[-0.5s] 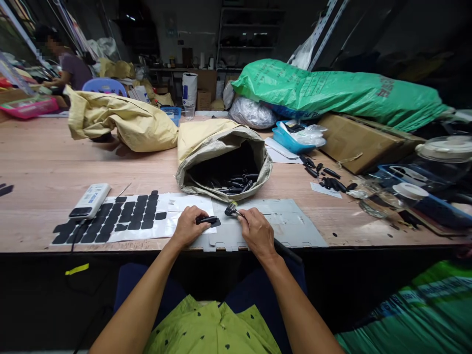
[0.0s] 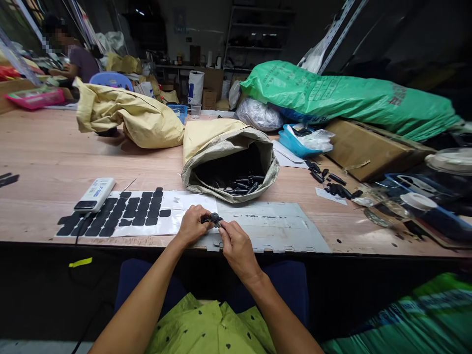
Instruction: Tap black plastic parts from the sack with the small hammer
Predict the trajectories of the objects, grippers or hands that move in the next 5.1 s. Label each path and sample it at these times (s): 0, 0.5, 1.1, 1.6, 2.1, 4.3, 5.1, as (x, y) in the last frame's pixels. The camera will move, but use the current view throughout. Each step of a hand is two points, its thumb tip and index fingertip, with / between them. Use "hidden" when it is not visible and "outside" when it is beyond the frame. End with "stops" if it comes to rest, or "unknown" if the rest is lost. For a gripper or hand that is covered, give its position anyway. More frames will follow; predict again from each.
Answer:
small hammer: (217, 220) (224, 217) (235, 211) stops
black plastic part: (208, 217) (211, 220) (213, 219) (214, 233) (214, 233) hidden hidden
left hand: (212, 222)/(213, 220) (212, 222)/(214, 219) (215, 222)/(215, 219) (219, 237)/(218, 233) (218, 239)/(217, 232) (221, 299)/(222, 294) (219, 183)/(221, 178)
right hand: (224, 227)/(217, 222) (231, 225)/(224, 219) (243, 217)/(241, 213) stops

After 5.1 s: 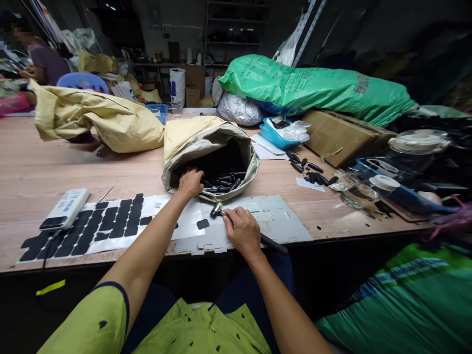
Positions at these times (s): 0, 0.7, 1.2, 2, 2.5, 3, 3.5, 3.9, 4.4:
small hammer: (218, 209) (218, 210) (218, 210) (212, 216) (207, 219) (219, 211) stops
black plastic part: hidden hidden (201, 219) (200, 224) (198, 225) (201, 224) (203, 236) (225, 292) hidden
left hand: (202, 184)/(204, 179) (206, 188)/(207, 186) (196, 219)/(198, 218) (198, 228)/(199, 223) (198, 227)/(200, 223) (198, 228)/(199, 224) (201, 240)/(202, 235) (218, 293)/(224, 287) (207, 296)/(211, 283)
right hand: (226, 217)/(224, 212) (227, 216)/(225, 213) (226, 217)/(225, 212) (218, 225)/(212, 221) (213, 228)/(207, 220) (227, 218)/(222, 212) stops

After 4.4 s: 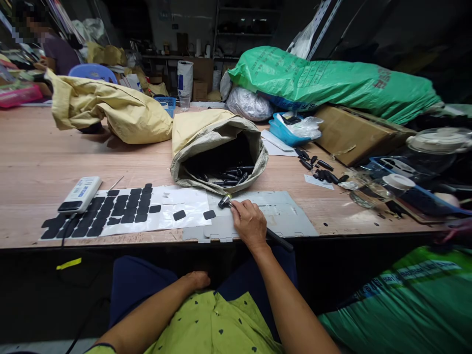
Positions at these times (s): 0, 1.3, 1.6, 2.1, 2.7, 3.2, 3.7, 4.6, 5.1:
left hand: (210, 284)/(215, 272) (177, 202)/(177, 194) (173, 200)/(175, 194) (179, 226)/(175, 204) (183, 226)/(178, 204) (195, 206)/(193, 194) (193, 176)/(200, 172) (210, 214)/(211, 211) (212, 221)/(210, 214)

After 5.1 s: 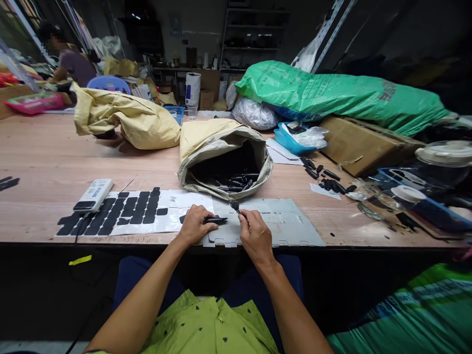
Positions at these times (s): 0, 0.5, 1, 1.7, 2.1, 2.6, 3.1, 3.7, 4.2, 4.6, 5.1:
small hammer: (236, 207) (222, 214) (221, 217) (237, 207) (238, 208) (237, 207) (237, 208) (237, 207) (237, 208) (235, 209) (218, 219)
black plastic part: (215, 220) (213, 220) (211, 219) (217, 220) (238, 283) hidden hidden hidden hidden hidden hidden
left hand: (217, 226)/(215, 219) (214, 223)/(214, 218) (215, 222)/(214, 219) (217, 222)/(214, 222) (231, 281)/(230, 275) (209, 284)/(213, 278) (240, 248)/(239, 250) (213, 184)/(213, 181) (216, 222)/(216, 217) stops
right hand: (241, 216)/(237, 212) (228, 225)/(222, 216) (228, 227)/(222, 219) (245, 214)/(243, 209) (245, 215)/(243, 209) (245, 214)/(244, 210) (245, 214)/(243, 209) (245, 214)/(244, 209) (246, 215)/(245, 209) (240, 218)/(237, 213) (226, 226)/(220, 219)

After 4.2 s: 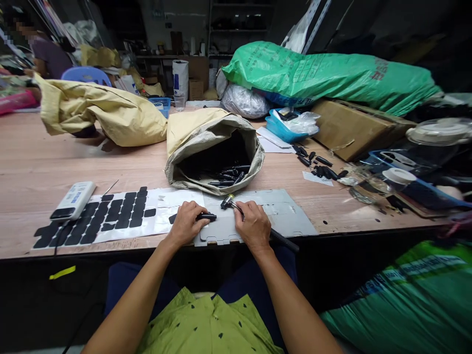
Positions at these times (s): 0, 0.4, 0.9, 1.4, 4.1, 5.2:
small hammer: (229, 203) (226, 205) (208, 217) (216, 214) (229, 202) (225, 206)
left hand: (207, 219)/(207, 214) (208, 219)/(207, 215) (206, 217)/(207, 217) (207, 219)/(208, 214) (189, 172)/(188, 169) (209, 215)/(207, 209)
right hand: (237, 209)/(236, 203) (231, 214)/(227, 209) (216, 224)/(211, 216) (225, 222)/(220, 214) (237, 208)/(236, 204) (232, 214)/(228, 211)

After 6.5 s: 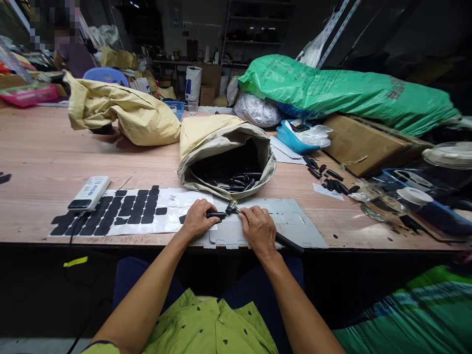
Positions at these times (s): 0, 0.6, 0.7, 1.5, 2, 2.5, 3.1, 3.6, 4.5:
small hammer: (233, 207) (233, 208) (233, 208) (234, 207) (234, 206) (234, 206) (235, 207) (220, 217) (235, 207)
black plastic part: (216, 214) (226, 258) (231, 276) hidden hidden hidden hidden hidden hidden
left hand: (218, 218)/(217, 214) (226, 262)/(226, 255) (229, 281)/(232, 274) (242, 282)/(244, 278) (208, 182)/(212, 179) (220, 214)/(217, 210) (218, 220)/(217, 216) stops
right hand: (242, 213)/(241, 210) (242, 213)/(241, 210) (242, 213)/(241, 210) (242, 213)/(242, 210) (242, 213)/(242, 210) (242, 213)/(242, 210) (243, 214)/(239, 211) (230, 223)/(224, 219) (244, 212)/(242, 209)

